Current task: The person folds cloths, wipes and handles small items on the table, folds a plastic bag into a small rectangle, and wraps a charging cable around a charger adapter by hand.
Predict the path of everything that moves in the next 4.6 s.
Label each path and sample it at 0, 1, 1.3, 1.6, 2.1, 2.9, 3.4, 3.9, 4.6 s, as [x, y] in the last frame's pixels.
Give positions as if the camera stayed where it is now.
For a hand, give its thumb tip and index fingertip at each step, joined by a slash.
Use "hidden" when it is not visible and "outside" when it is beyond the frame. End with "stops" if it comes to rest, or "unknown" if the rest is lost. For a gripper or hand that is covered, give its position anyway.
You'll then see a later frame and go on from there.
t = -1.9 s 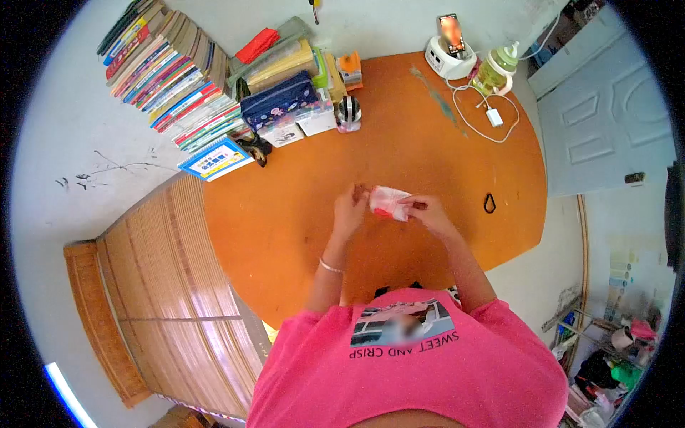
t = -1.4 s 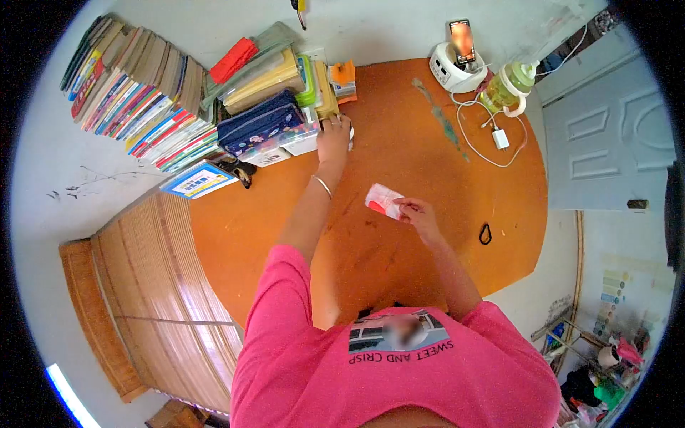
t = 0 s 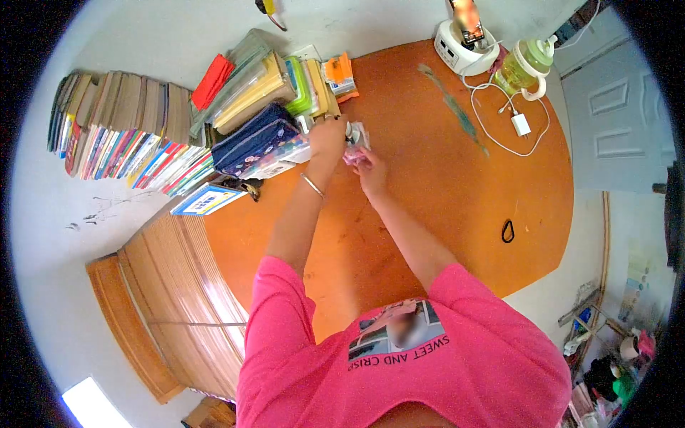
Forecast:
black hair tie: [507, 231] [480, 222] [471, 219] [399, 233] [379, 243] [223, 148] stops
left hand: [339, 130]/[342, 124] [354, 148]/[356, 127] [406, 243]/[396, 223] [381, 265]/[373, 252] [364, 257]/[365, 254] [211, 154]/[210, 155] [203, 168]/[206, 168] [373, 289]/[372, 283] [364, 326]/[362, 321]
right hand: [356, 162]/[358, 147] [498, 230]/[503, 221] [468, 230]/[475, 222] [401, 239]/[403, 240] [391, 242]/[392, 241] [415, 236]/[413, 235] [418, 235]/[415, 237] [417, 236]/[416, 235] [516, 130]/[525, 113]

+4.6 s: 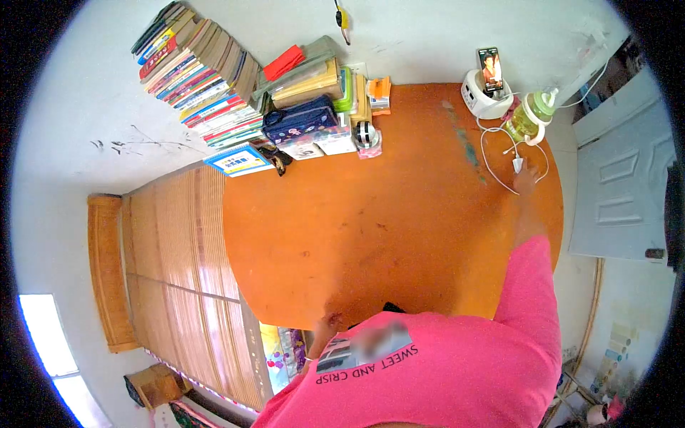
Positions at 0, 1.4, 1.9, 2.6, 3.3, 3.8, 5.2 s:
white charger with cable: [518, 165] [294, 358] [274, 365] [290, 352] [283, 390] [310, 345] [309, 356]
left hand: [340, 317]/[339, 313] [285, 335]/[285, 331] [267, 346]/[278, 342] [292, 364]/[287, 357] [273, 348]/[278, 345] [297, 351]/[301, 343] [299, 331]/[304, 328]
right hand: [516, 172]/[526, 159] [318, 355]/[303, 334] [285, 376]/[285, 351] [302, 347]/[310, 326] [297, 397]/[291, 372] [322, 342]/[324, 323] [322, 356]/[315, 341]

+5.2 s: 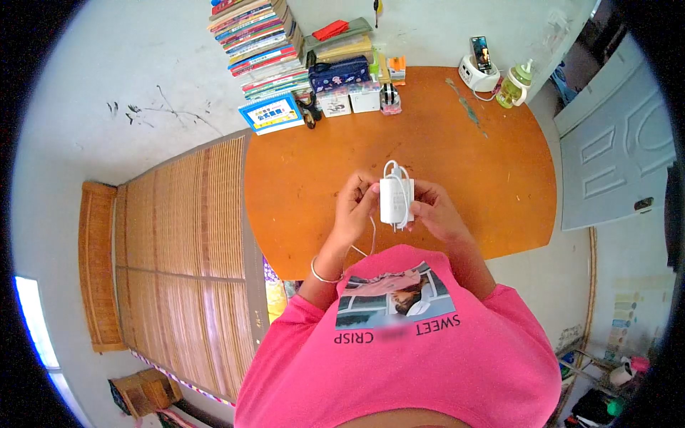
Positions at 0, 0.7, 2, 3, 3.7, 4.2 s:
white charger with cable: [396, 200] [411, 169] [387, 236] [387, 189] [410, 173] [393, 225]
left hand: [379, 186]/[382, 185] [384, 226]/[383, 218] [376, 210]/[374, 209] [367, 196]/[368, 191] [397, 216]/[401, 207] [373, 211]/[369, 213]
right hand: [406, 207]/[394, 197] [417, 176]/[415, 168] [403, 243]/[394, 226] [394, 205]/[399, 185] [421, 178]/[413, 175] [406, 218]/[396, 217]

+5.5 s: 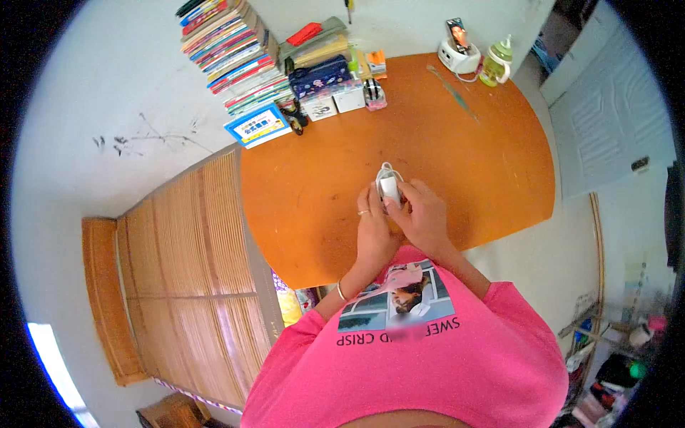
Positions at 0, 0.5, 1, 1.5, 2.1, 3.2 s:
white charger with cable: [389, 188] [373, 182] [395, 112] [382, 80] stops
left hand: [398, 218]/[379, 184] [378, 202]/[373, 184] [393, 157]/[377, 141] [382, 187]/[380, 177] [383, 189]/[380, 180] [509, 208]/[505, 204]
right hand: [391, 202]/[399, 187] [380, 198]/[381, 183] [400, 116]/[399, 115] [380, 83]/[387, 85] [439, 142]/[441, 140] [545, 124]/[541, 122]

